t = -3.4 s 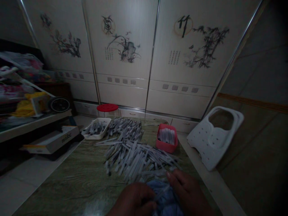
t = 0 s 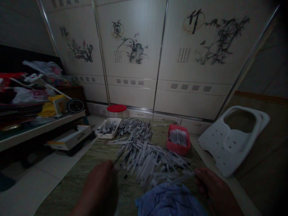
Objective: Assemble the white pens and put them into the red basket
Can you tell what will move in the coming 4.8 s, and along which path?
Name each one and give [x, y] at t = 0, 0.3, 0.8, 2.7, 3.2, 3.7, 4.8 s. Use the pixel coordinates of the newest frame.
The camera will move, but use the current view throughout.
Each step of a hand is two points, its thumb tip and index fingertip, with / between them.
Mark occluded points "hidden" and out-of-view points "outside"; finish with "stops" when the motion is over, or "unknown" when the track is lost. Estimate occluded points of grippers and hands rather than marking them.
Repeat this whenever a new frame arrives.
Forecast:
translucent white pen: [182, 178] [179, 177] [167, 174] [157, 188] [153, 188] [167, 203] hidden
left hand: [114, 170]/[115, 175] [130, 167]/[130, 169] [146, 176]/[147, 179] [149, 173]/[150, 181] [145, 177]/[146, 171] unknown
right hand: [195, 168]/[193, 177] [193, 168]/[190, 174] [186, 169]/[183, 173] unknown

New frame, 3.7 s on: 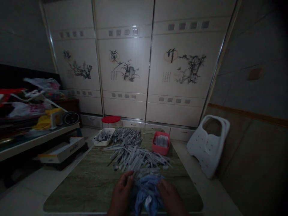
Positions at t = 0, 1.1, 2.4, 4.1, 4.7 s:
right hand: [158, 184]/[155, 192] [161, 196]/[156, 192] [150, 195]/[151, 199] [158, 141]/[160, 140] [155, 148]/[156, 152]

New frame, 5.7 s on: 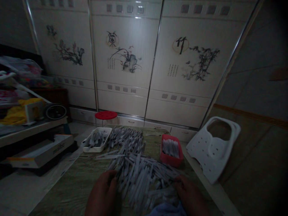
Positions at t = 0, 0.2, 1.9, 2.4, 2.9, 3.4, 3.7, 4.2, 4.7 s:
white pen with dark refill: hidden hidden hidden [168, 177] [177, 173] [187, 174] [187, 172] [185, 172] [173, 171]
left hand: [117, 177]/[118, 173] [111, 178]/[113, 173] [146, 190]/[146, 198] [112, 176]/[114, 174] [102, 214]/outside [140, 179]/[141, 173] [137, 176]/[136, 173] [131, 172]/[131, 171] [153, 180]/[152, 184]

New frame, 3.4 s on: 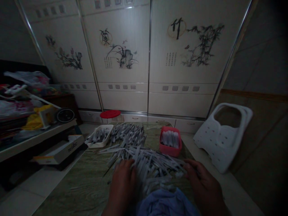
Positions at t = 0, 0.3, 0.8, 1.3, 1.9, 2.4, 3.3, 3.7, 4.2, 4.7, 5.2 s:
white pen with dark refill: [178, 161] [179, 160] [178, 160] [164, 160] [153, 168] [170, 168] [166, 172] [165, 171] hidden hidden hidden
left hand: [134, 169]/[136, 163] [132, 166]/[132, 163] [126, 162]/[126, 162] [141, 168]/[142, 171] [146, 167]/[149, 167] [150, 180]/[156, 173] [153, 183]/[159, 176] [153, 182]/[158, 175] [142, 175]/[145, 168] [140, 175]/[143, 169] [140, 177]/[144, 170]
right hand: [187, 165]/[184, 162] [189, 164]/[185, 162] [187, 165]/[183, 162] [167, 179]/[161, 167] [163, 175]/[160, 169] [190, 162]/[181, 165] [179, 164]/[172, 168] [179, 164]/[174, 163] [186, 167]/[183, 166] [174, 176]/[171, 181] [168, 175]/[167, 178]

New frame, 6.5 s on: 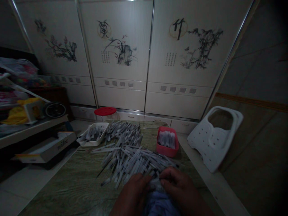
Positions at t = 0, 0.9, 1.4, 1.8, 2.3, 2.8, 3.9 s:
left hand: [147, 189]/[153, 180] [147, 189]/[153, 186] [146, 191]/[153, 185] [146, 193]/[154, 188] [145, 194]/[153, 188] unknown
right hand: [164, 182]/[161, 183] [160, 179]/[163, 187] [162, 177]/[162, 186] [159, 178]/[163, 190] [161, 179]/[160, 187] [161, 179]/[164, 192] [158, 175]/[162, 189]

